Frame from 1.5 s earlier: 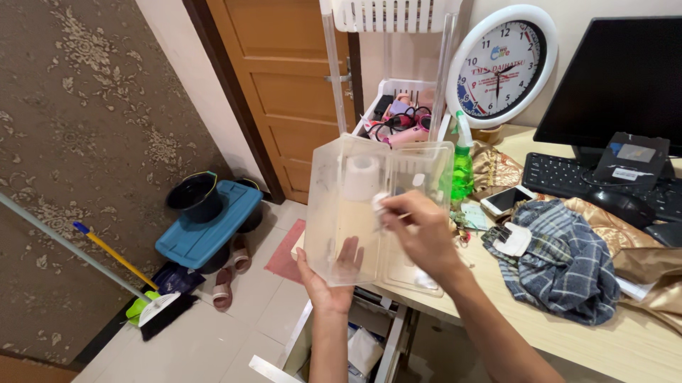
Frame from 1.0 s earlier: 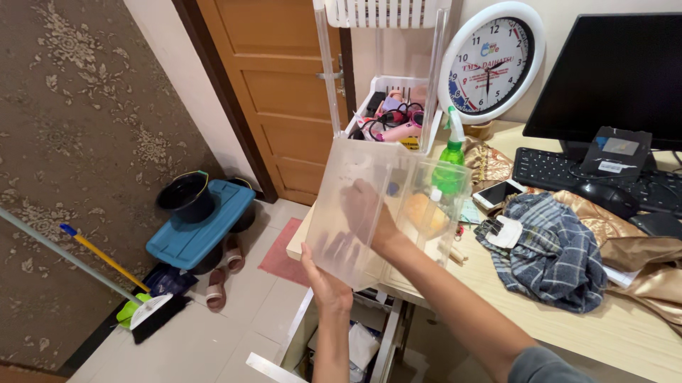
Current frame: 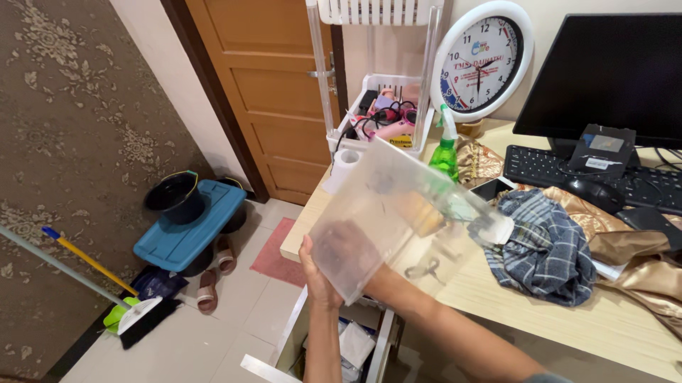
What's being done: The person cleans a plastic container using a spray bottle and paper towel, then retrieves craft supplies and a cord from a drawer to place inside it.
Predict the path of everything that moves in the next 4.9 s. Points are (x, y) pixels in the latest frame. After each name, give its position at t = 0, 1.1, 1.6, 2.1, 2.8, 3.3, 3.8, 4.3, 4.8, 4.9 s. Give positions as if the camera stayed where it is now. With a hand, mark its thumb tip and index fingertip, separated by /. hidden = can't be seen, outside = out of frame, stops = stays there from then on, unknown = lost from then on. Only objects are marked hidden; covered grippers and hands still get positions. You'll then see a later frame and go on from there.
clear plastic container with hinged lid: (392, 218) (402, 209) (401, 207) (392, 216) (372, 231) (377, 263) (371, 264) (371, 268) (349, 214) (356, 210)
crumpled white paper towel: hidden (440, 240) (443, 229) (404, 209) hidden hidden hidden hidden (383, 261) (392, 251)
left hand: (302, 236)/(332, 222) (317, 230)/(357, 225) (323, 235)/(363, 231) (314, 243)/(338, 228) (295, 238)/(301, 226) (310, 245)/(304, 241) (316, 255)/(302, 250) (312, 258)/(298, 245) (300, 240)/(322, 236) (309, 242)/(332, 241)
right hand: (328, 260)/(325, 248) (449, 236)/(437, 232) (453, 226)/(443, 220) (412, 213)/(406, 201) (368, 261)/(355, 248) (372, 282)/(358, 265) (379, 244)/(372, 238) (317, 273)/(318, 268) (388, 262)/(383, 249) (402, 253)/(395, 239)

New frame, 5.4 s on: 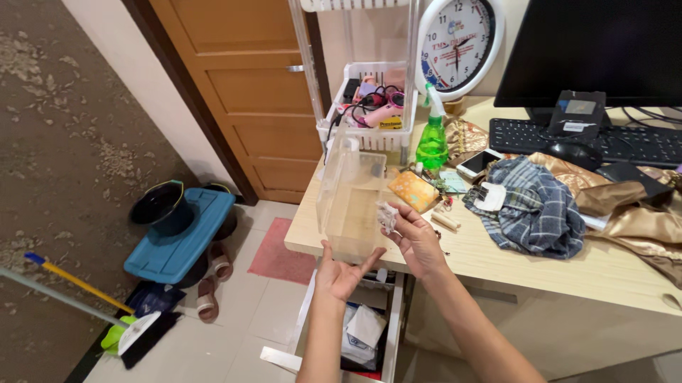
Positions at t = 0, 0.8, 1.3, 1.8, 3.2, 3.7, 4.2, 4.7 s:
crumpled white paper towel: (387, 216) (363, 234) (240, 312) outside (58, 286) (62, 294) outside outside
left hand: (322, 240)/(355, 235) (300, 272)/(286, 256) (216, 329)/(218, 302) outside/(112, 378) (50, 322)/(61, 310) (38, 315)/(52, 308) (2, 307)/(14, 302) (33, 273)/(44, 268)
right hand: (397, 216)/(391, 205) (369, 230)/(359, 222) (271, 295)/(263, 277) (171, 357)/(173, 344) (96, 284)/(103, 280) (96, 295)/(102, 287) (61, 264)/(60, 258) (85, 262)/(89, 259)

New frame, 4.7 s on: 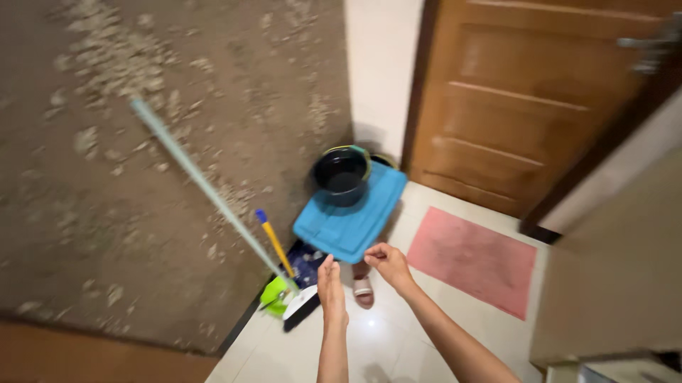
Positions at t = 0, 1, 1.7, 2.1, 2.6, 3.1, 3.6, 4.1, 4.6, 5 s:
left hand: (335, 264)/(331, 255) outside outside outside outside outside outside outside outside outside
right hand: (367, 258)/(367, 254) outside outside outside outside outside outside outside outside outside

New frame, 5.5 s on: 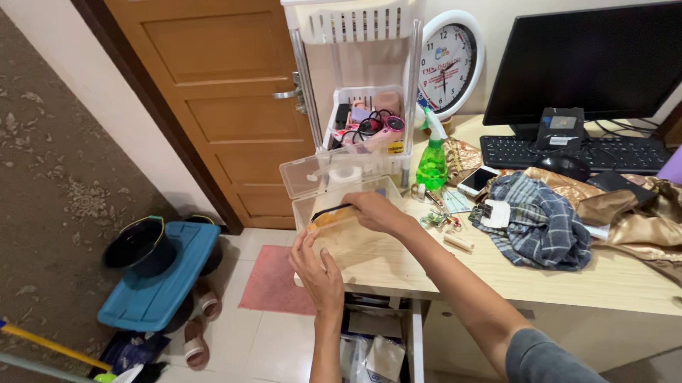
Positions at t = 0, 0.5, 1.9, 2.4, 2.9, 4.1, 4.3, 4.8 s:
orange zippered pouch: (332, 217) (333, 241) stops
small green keychain: (433, 220) (433, 220) (443, 213) (441, 223) (443, 226) (449, 222) (453, 220) (448, 227)
left hand: (325, 251)/(316, 231) (341, 253)/(340, 234) (444, 220)/(440, 210) (429, 226)/(428, 218) (434, 232)/(428, 221) (428, 241)/(428, 222) (440, 238)/(437, 223) (437, 238)/(436, 232)
right hand: (352, 209)/(342, 206) (379, 208)/(375, 203) (442, 217)/(443, 222) (447, 220)/(442, 204) (444, 228)/(435, 225) (451, 220)/(441, 213) (454, 219)/(441, 212) (448, 232)/(445, 230)

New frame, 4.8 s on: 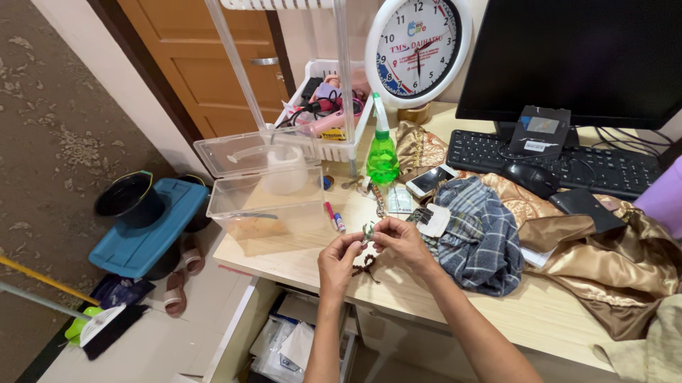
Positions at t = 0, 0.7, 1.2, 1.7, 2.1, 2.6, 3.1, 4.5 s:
small green keychain: (369, 232) (314, 228) hidden hidden hidden hidden hidden hidden
brown beaded cord: (364, 265) (364, 265) (364, 265) (364, 265) (364, 265) (348, 272) (358, 264) (270, 323)
left hand: (358, 241)/(361, 234) (285, 241)/(296, 239) (271, 302)/(280, 298) (269, 315)/(276, 297) (280, 314)/(282, 312) (331, 283)/(333, 266) (360, 273)/(358, 261) (265, 302)/(269, 288)
right hand: (375, 236)/(374, 233) (322, 223)/(316, 217) (301, 326)/(296, 324) (305, 314)/(300, 299) (296, 315)/(292, 308) (357, 274)/(357, 270) (365, 275)/(363, 264) (307, 289)/(302, 285)

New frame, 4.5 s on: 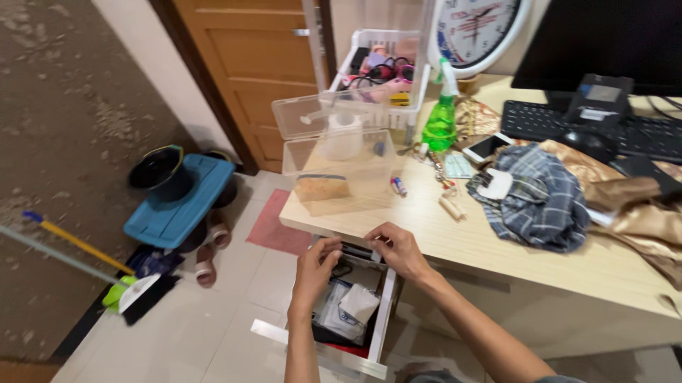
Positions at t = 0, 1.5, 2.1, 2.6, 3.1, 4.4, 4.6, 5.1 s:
small beige tube: (451, 207) (418, 215) (348, 268) hidden hidden hidden hidden hidden
white card with black clips: (492, 184) (492, 184) (492, 184) (492, 184) (492, 184) (468, 191) stops
left hand: (337, 251)/(338, 239) (408, 217)/(404, 209) (322, 259)/(326, 261) (340, 254)/(346, 245) (394, 240)/(400, 233) (465, 204)/(459, 197) (464, 202)/(454, 190) (460, 200)/(456, 192)
right hand: (374, 241)/(370, 237) (433, 218)/(431, 209) (362, 274)/(358, 262) (380, 266)/(375, 262) (468, 207)/(468, 200) (500, 183)/(487, 182) (482, 188)/(479, 182) (481, 188)/(478, 183)

